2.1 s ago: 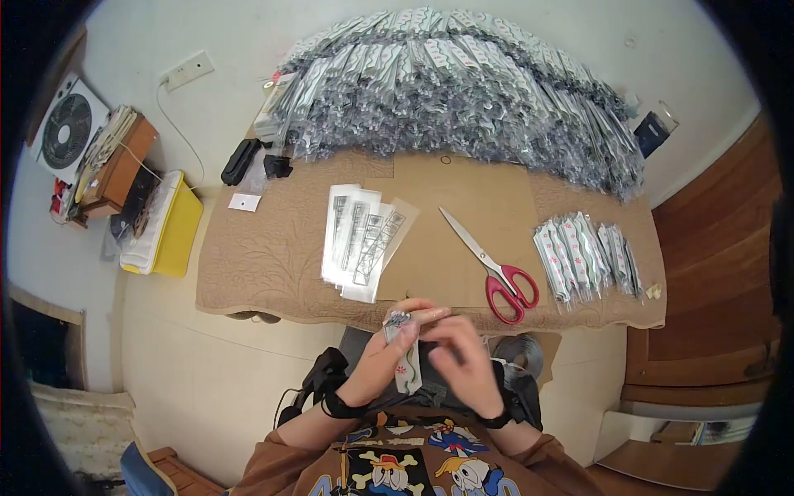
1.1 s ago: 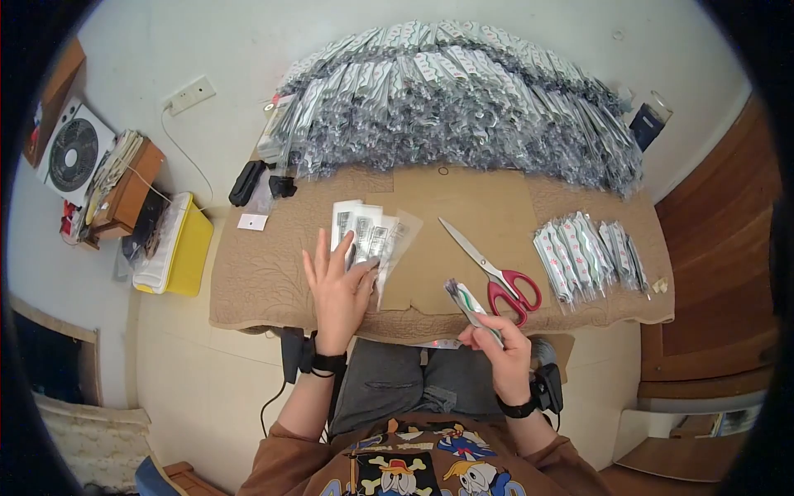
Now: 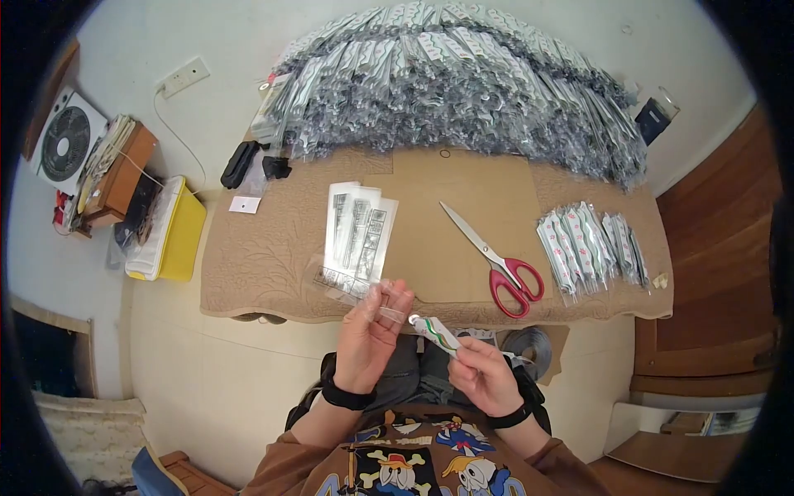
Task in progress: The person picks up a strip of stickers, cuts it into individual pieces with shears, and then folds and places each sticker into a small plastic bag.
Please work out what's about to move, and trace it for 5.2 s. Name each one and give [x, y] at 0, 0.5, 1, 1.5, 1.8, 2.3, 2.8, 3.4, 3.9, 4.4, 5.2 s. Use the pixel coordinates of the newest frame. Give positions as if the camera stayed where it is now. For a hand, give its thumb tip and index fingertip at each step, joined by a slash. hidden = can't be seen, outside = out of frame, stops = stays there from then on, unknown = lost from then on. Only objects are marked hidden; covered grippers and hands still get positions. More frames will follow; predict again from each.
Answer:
white floral sticker strip: [442, 337] [439, 325] [427, 324] [429, 325] [461, 329] hidden hidden hidden hidden hidden hidden
small clear plastic bag: [355, 293] [397, 275] [423, 322] [425, 322] [458, 329] hidden hidden hidden hidden hidden hidden
white floral sticker strip: hidden hidden hidden hidden hidden [449, 335] [355, 369] [316, 352] [375, 332] [366, 351] [399, 331]
left hand: [370, 291]/[388, 284] [435, 326]/[451, 316] [443, 332]/[453, 312] [426, 313]/[450, 310] [424, 320]/[457, 318] [417, 319]/[436, 316] [234, 315]/[275, 276] [257, 313]/[278, 290] [342, 312]/[378, 289] [283, 300]/[326, 284] [346, 304]/[397, 284]
right hand: [463, 349]/[450, 347] [462, 335]/[451, 337] [465, 340]/[459, 333] [465, 353]/[460, 341] [530, 346]/[525, 333] [630, 312]/[627, 297] [486, 391]/[483, 400] [435, 359]/[435, 353] [436, 353]/[431, 368] [504, 379]/[493, 390] [448, 359]/[431, 373]

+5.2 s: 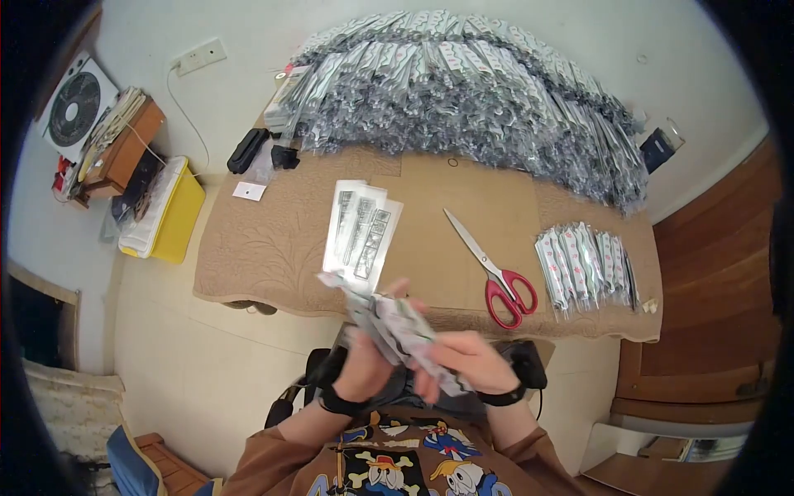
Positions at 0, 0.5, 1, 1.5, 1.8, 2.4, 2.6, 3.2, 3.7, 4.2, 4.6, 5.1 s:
red-handled scissors: [491, 269] [491, 269] [491, 269] [494, 276] [403, 370] [436, 332] [494, 270] stops
white floral sticker strip: [397, 330] [358, 337] [228, 294] [176, 320] [250, 311] [285, 305] [328, 309] [323, 320] [347, 329] [406, 343] [426, 367] [411, 348]
white floral sticker strip: hidden hidden hidden hidden hidden [374, 380] [374, 380] [376, 383] [406, 391] stops
left hand: [348, 299]/[398, 285] [261, 270]/[307, 253] [164, 274]/[167, 274] [151, 297]/[163, 278] [232, 295]/[247, 270] [294, 283]/[316, 273] [342, 293]/[373, 288] [301, 281]/[333, 279] [367, 319]/[381, 321] [435, 363]/[441, 357] [438, 399]/[439, 385] [422, 367]/[426, 368]
right hand: [443, 362]/[424, 374] [492, 385]/[480, 396] [462, 335]/[457, 315] [499, 309]/[504, 282] [407, 441]/[394, 370] [436, 366]/[440, 335] [503, 302]/[513, 280] [392, 370]/[389, 371] [409, 343]/[408, 323] [427, 349]/[431, 332] [442, 349]/[437, 330] [438, 354]/[431, 341]

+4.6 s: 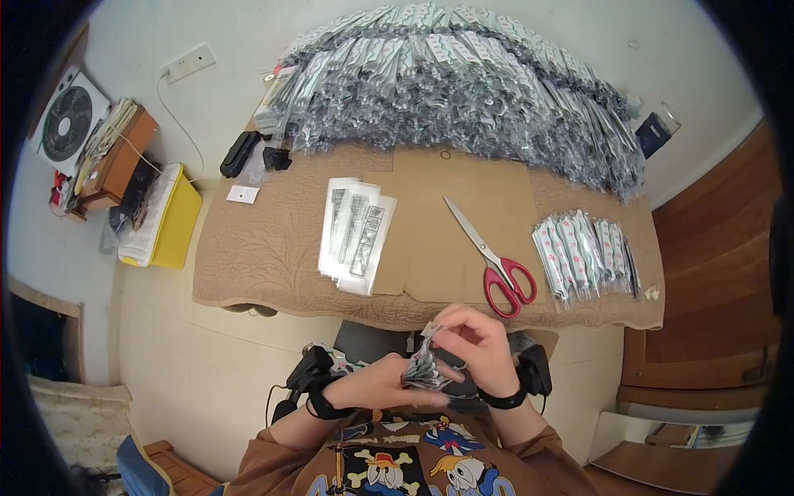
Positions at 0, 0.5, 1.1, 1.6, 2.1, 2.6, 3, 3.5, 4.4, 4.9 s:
white floral sticker strip: [424, 363] [409, 344] [399, 329] [442, 300] [459, 294] [467, 298] [437, 328] [436, 329] [429, 322] [426, 316]
small clear plastic bag: hidden hidden [369, 240] [369, 240] [432, 302] [390, 290] [370, 293] [354, 280] [377, 283] [399, 285]
left hand: [438, 395]/[439, 381] [421, 364]/[426, 364] [385, 309]/[400, 283] [378, 293]/[383, 258] [403, 317]/[410, 299] [414, 327]/[426, 320] [360, 278]/[379, 267] [381, 288]/[400, 278] [388, 285]/[407, 275] [432, 320]/[446, 303]
right hand: [440, 345]/[434, 325] [436, 349]/[428, 337] [416, 344]/[410, 339] [456, 331]/[450, 313] [474, 322]/[465, 307] [468, 334]/[459, 316] [456, 350]/[443, 338] [464, 343]/[448, 339] [445, 350]/[442, 333] [454, 330]/[440, 334]

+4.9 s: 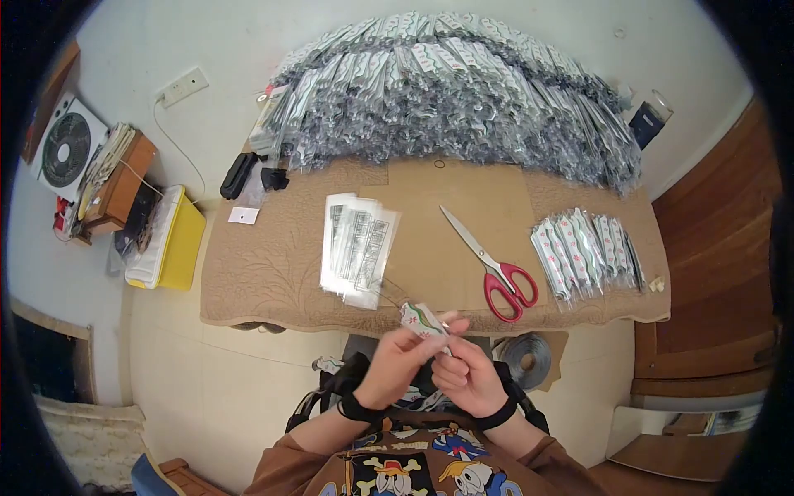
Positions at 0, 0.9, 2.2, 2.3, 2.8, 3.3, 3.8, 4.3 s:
small clear plastic bag: [397, 298] [417, 327] hidden hidden hidden hidden hidden hidden
white floral sticker strip: [419, 399] [419, 399] [432, 357] [416, 373] [347, 364] [363, 381] [369, 360] [318, 370]
left hand: [432, 329]/[446, 312] [407, 318]/[428, 309] [399, 349]/[418, 346] [383, 355]/[401, 354] [236, 366]/[237, 373] [298, 345]/[343, 322] [264, 324]/[279, 300] [272, 333]/[292, 305]
right hand: [456, 338]/[442, 343] [457, 362]/[452, 351] [499, 360]/[502, 339] [452, 373]/[453, 356] [420, 373]/[414, 376] [438, 400]/[433, 404] [600, 370]/[601, 373] [392, 393]/[379, 374]

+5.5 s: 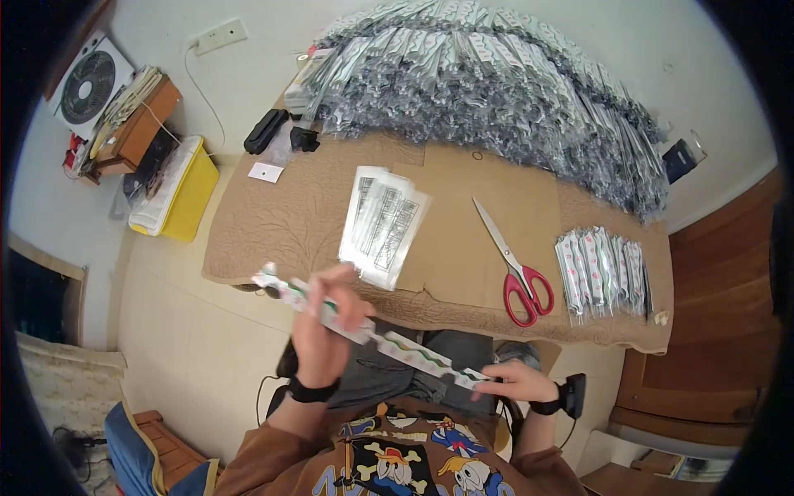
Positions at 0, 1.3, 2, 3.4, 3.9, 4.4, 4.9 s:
red-handled scissors: [515, 264] [515, 264] [515, 264] [445, 340] [521, 266] stops
white floral sticker strip: [366, 332] [360, 316] [249, 281] [320, 308] [421, 340] [437, 370] [436, 362]
left hand: [324, 285]/[362, 268] [314, 263]/[351, 246] [188, 244]/[187, 232] [328, 282]/[343, 262] [445, 345]/[462, 339] [457, 390]/[457, 406] [458, 382]/[448, 376]
right hand: [481, 391]/[474, 389] [466, 386]/[455, 379] [469, 375]/[450, 353] [440, 375]/[451, 338] [437, 355]/[442, 306] [447, 367]/[442, 355] [462, 349]/[455, 337]

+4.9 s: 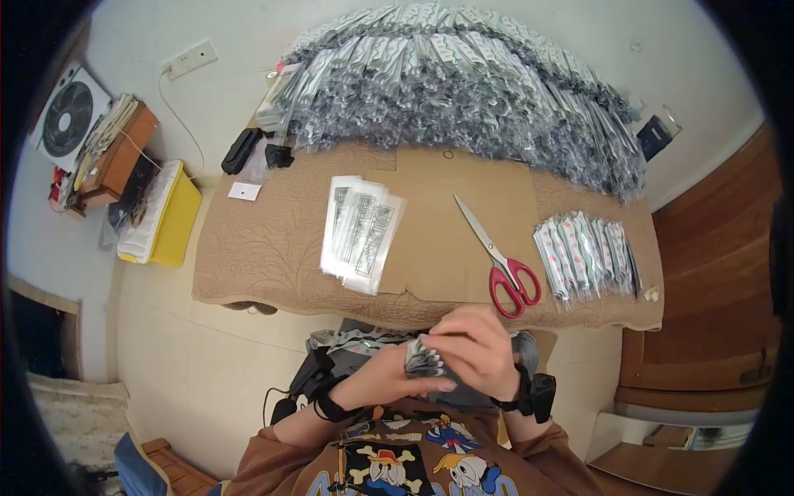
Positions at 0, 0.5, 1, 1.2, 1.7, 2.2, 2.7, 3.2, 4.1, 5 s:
white floral sticker strip: [423, 360] [402, 351] [397, 326] [441, 298] [467, 292] [467, 295] [428, 328] [417, 320] [415, 319] hidden
small clear plastic bag: hidden hidden [380, 237] [380, 237] [459, 292] [362, 266] [355, 265] [352, 264] [413, 320] hidden
long white sticker strip: [357, 340] [357, 340] [357, 340] [357, 340] [357, 340] [357, 340] [357, 340] [357, 340] hidden [390, 376]
left hand: [447, 377]/[437, 373] [411, 324]/[437, 315] [374, 304]/[390, 279] [392, 291]/[399, 258] [412, 329]/[424, 306] [390, 306]/[406, 295] [389, 297]/[405, 282] [398, 305]/[413, 288] [401, 301]/[431, 302] [341, 347]/[388, 344]
right hand: [447, 344]/[437, 333] [451, 341]/[447, 332] [421, 350]/[414, 334] [453, 334]/[448, 316] [476, 322]/[469, 305] [484, 323]/[475, 307] [456, 341]/[439, 339] [448, 338]/[437, 342] [464, 353]/[459, 344] [433, 390]/[429, 385]

